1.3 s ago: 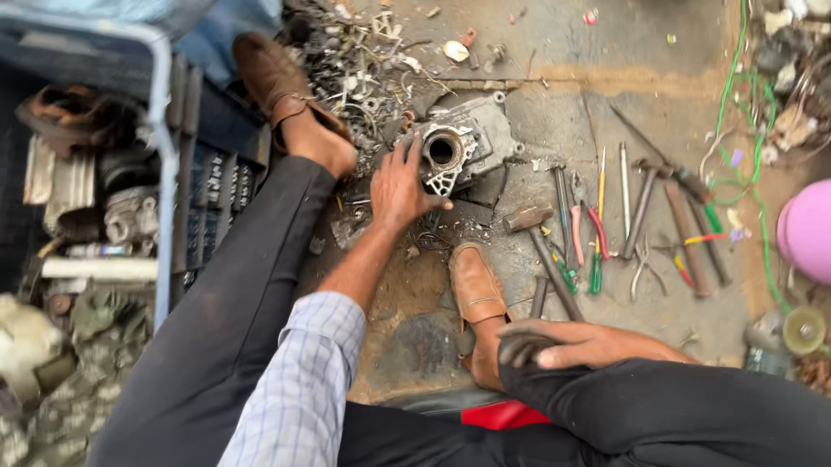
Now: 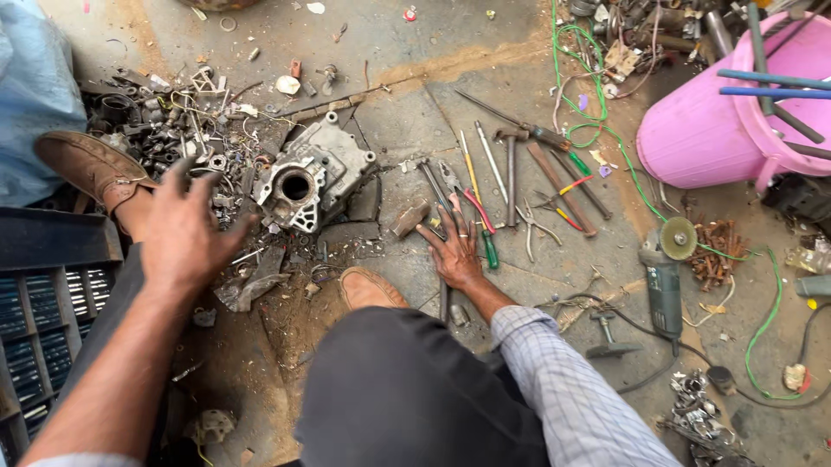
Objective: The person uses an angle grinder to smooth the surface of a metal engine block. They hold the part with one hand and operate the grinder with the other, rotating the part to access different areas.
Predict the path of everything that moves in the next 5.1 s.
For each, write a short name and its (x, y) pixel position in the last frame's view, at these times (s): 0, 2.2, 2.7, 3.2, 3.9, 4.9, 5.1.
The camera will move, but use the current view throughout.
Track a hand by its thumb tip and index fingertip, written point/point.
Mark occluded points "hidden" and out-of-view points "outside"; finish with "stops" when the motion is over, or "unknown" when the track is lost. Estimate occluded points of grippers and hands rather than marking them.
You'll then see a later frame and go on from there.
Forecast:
grey metal engine block: (316, 175) (316, 175) (316, 175) (316, 175) (316, 175) (304, 184) (300, 182)
green angle grinder: (666, 275) (683, 254) (394, 165) (377, 168) (386, 203) (386, 197) (381, 196)
left hand: (253, 223)/(214, 176) (251, 262)/(235, 233) (423, 285)/(382, 243) (412, 279)/(400, 260) (420, 304)/(414, 290) (304, 248)/(247, 187) (305, 248)/(244, 185)
right hand: (430, 252)/(418, 229) (678, 276)/(697, 260) (385, 211)/(390, 190) (421, 169)/(375, 186) (430, 207)/(397, 218) (396, 217)/(429, 173) (391, 210)/(423, 172)

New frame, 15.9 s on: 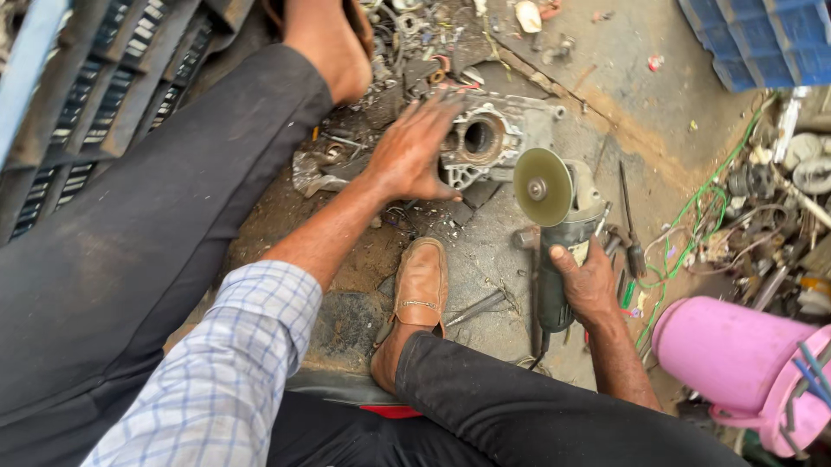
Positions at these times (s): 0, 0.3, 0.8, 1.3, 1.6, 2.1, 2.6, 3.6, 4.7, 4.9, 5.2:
green angle grinder: (562, 230) (543, 250) (537, 246) (527, 232) (522, 229) (524, 219) (529, 216) stops
left hand: (455, 203)/(457, 98) (449, 202)/(455, 100) (461, 195)/(460, 87) (460, 194)/(464, 90) (466, 197)/(461, 91) (464, 192)/(459, 94) stops
right hand: (548, 248)/(564, 231) (536, 264)/(555, 249) (531, 257)/(538, 243) (522, 244)/(550, 229) (516, 242)/(547, 227) (516, 232)/(552, 220) (518, 228)/(554, 217) (517, 225)/(558, 211) (517, 230)/(555, 217) stops

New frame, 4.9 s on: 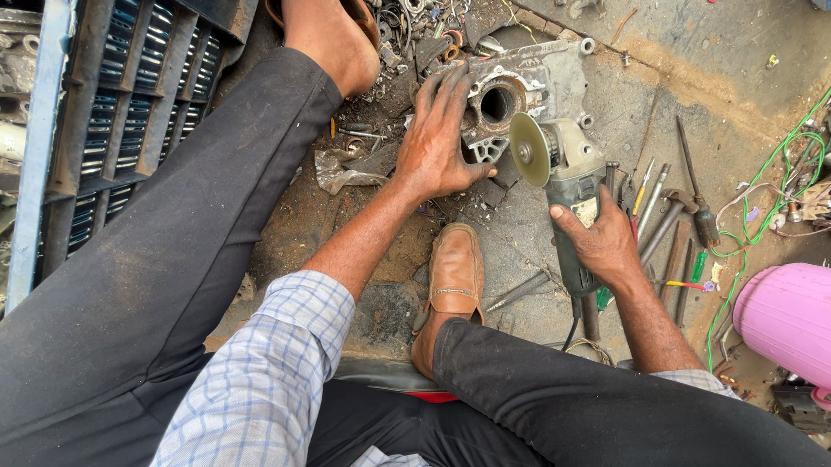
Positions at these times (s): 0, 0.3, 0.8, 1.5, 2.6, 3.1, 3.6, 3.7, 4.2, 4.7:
right hand: (555, 213)/(603, 193) (553, 212)/(602, 192) (553, 213)/(603, 192) (553, 207)/(593, 187) (552, 208)/(589, 191) (552, 209)/(599, 187) (549, 205)/(589, 185) (550, 205)/(590, 186) (551, 204)/(597, 185) (547, 202)/(584, 182)

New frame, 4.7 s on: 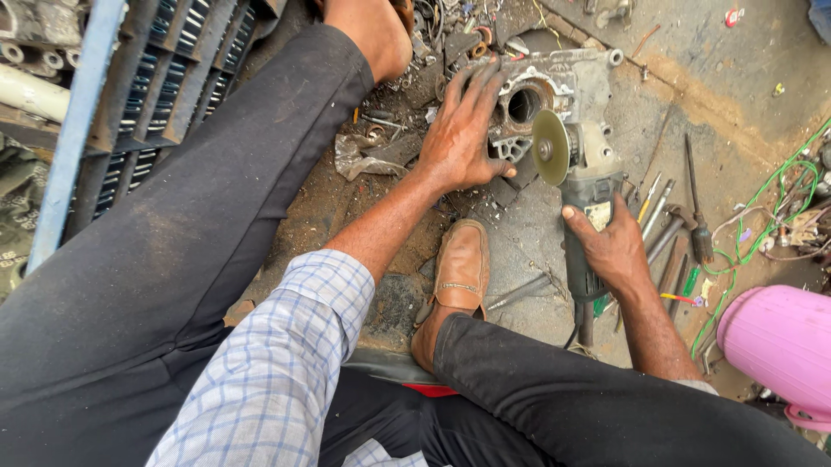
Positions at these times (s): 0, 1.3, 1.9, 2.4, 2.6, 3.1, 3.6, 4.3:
right hand: (565, 211)/(600, 196) (567, 213)/(604, 200) (566, 207)/(621, 189) (567, 210)/(616, 192) (566, 212)/(616, 195) (568, 210)/(611, 192) (567, 205)/(611, 186) (567, 203)/(603, 184)

